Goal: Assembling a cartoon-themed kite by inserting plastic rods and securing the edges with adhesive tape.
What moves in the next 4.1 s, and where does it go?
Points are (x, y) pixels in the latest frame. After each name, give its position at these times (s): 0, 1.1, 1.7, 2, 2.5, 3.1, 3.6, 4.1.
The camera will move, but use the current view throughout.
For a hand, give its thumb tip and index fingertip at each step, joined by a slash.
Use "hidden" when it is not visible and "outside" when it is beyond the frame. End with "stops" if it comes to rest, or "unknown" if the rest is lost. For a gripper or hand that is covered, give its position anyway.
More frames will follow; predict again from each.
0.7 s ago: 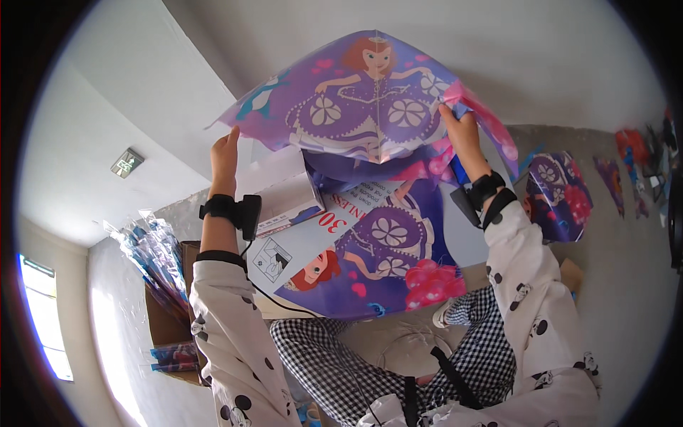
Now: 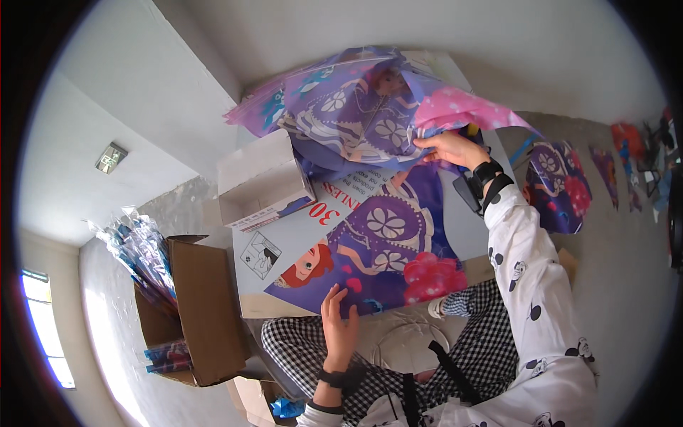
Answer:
purple princess kite with rods: (368, 112) (353, 101) (354, 98) (352, 98) (351, 85) (345, 94) stops
left hand: (353, 309)/(345, 293) (360, 306)/(352, 291) (360, 304)/(353, 290) (349, 269)/(334, 259) stops
right hand: (415, 138)/(414, 139) (453, 103)/(455, 102) (471, 97)/(472, 96) (439, 81)/(436, 81) (468, 92)/(467, 90) (425, 123)/(429, 123) (439, 130)/(437, 115) (453, 99)/(457, 90)

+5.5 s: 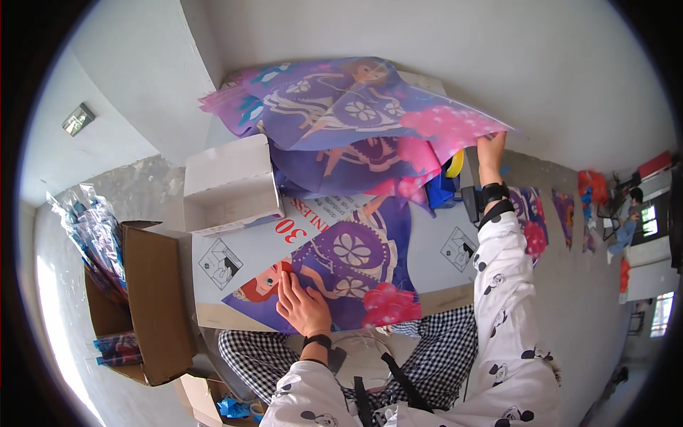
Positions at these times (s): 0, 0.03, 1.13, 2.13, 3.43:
right hand: (478, 127)/(484, 124) (479, 132)/(486, 128) (427, 131)/(431, 129) (451, 139)/(462, 136) (476, 182)/(478, 170)

